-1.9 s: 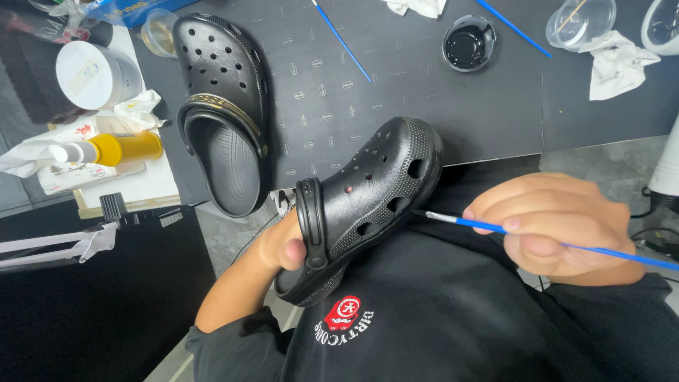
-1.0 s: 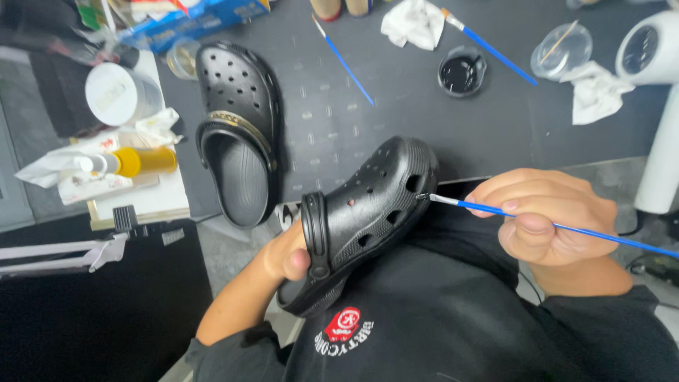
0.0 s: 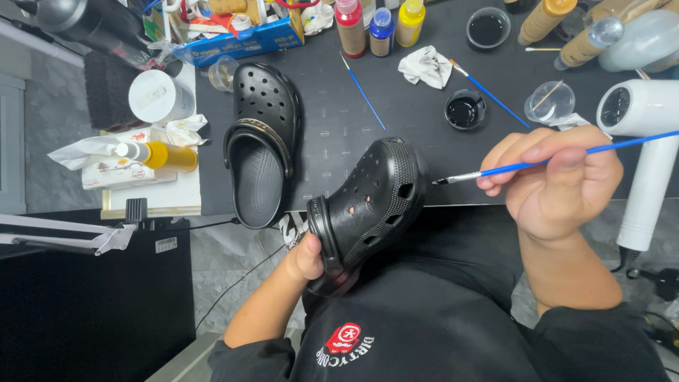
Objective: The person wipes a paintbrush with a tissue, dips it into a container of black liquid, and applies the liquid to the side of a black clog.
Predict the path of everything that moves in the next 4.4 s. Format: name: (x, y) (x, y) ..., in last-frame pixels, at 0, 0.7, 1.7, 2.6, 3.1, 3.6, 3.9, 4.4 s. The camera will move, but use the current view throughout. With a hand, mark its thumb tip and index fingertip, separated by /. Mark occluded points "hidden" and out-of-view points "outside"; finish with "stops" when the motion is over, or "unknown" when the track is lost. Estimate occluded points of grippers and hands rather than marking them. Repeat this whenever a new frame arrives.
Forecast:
black clog: (368, 212) (370, 226) (341, 164) (380, 194) (378, 212) (368, 222) (363, 224) (371, 226)
blue flat paintbrush: (562, 158) (562, 162) (500, 111) (623, 194) (626, 210) (598, 205) (581, 204) (564, 194)
left hand: (312, 240)/(366, 208) (311, 264)/(365, 230) (285, 200)/(328, 149) (324, 229)/(350, 177) (318, 247)/(352, 197) (310, 244)/(341, 205) (307, 241)/(338, 207) (311, 244)/(346, 210)
right hand: (573, 154)/(536, 154) (559, 168)/(520, 167) (473, 102)/(479, 100) outside/(614, 184) (649, 208)/(579, 201) (601, 206)/(544, 202) (603, 208)/(548, 199) (579, 192)/(537, 193)

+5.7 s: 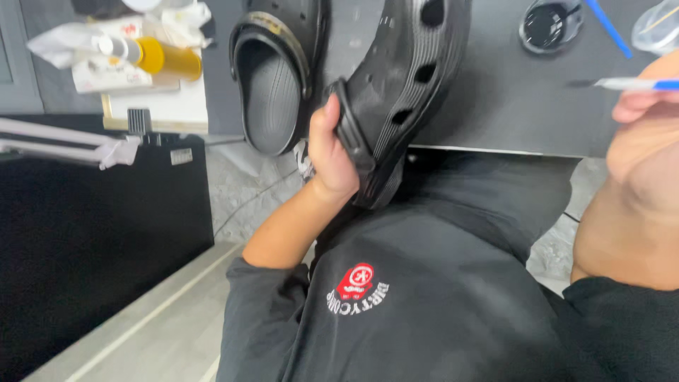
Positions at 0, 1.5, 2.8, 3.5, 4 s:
black clog: (401, 90) (409, 171) (401, 164) (402, 166) (406, 170)
blue flat paintbrush: (663, 85) outside outside outside outside
left hand: (328, 106)/(374, 92) (347, 216)/(386, 149) (336, 200)/(380, 148) (335, 196)/(382, 151) (339, 201)/(388, 152)
right hand: outside/(651, 104) outside outside outside outside

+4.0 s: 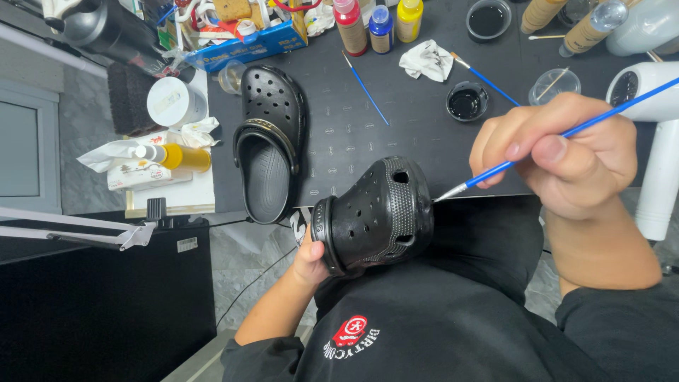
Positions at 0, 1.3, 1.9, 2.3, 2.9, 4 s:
black clog: (373, 218) (373, 219) (374, 223) (365, 219) (322, 192) (349, 173)
blue flat paintbrush: (562, 136) (568, 162) (571, 145) (566, 101) (550, 115) (528, 127)
left hand: (320, 247)/(359, 206) (319, 251)/(354, 208) (323, 256)/(354, 207) (314, 251)/(342, 204) (258, 211)/(312, 180) (298, 222)/(341, 181)
right hand: (550, 143)/(520, 152) (549, 165)/(522, 170) (554, 147)/(529, 158) (561, 89)/(540, 105) (530, 96)/(533, 89) (522, 124)/(522, 109)

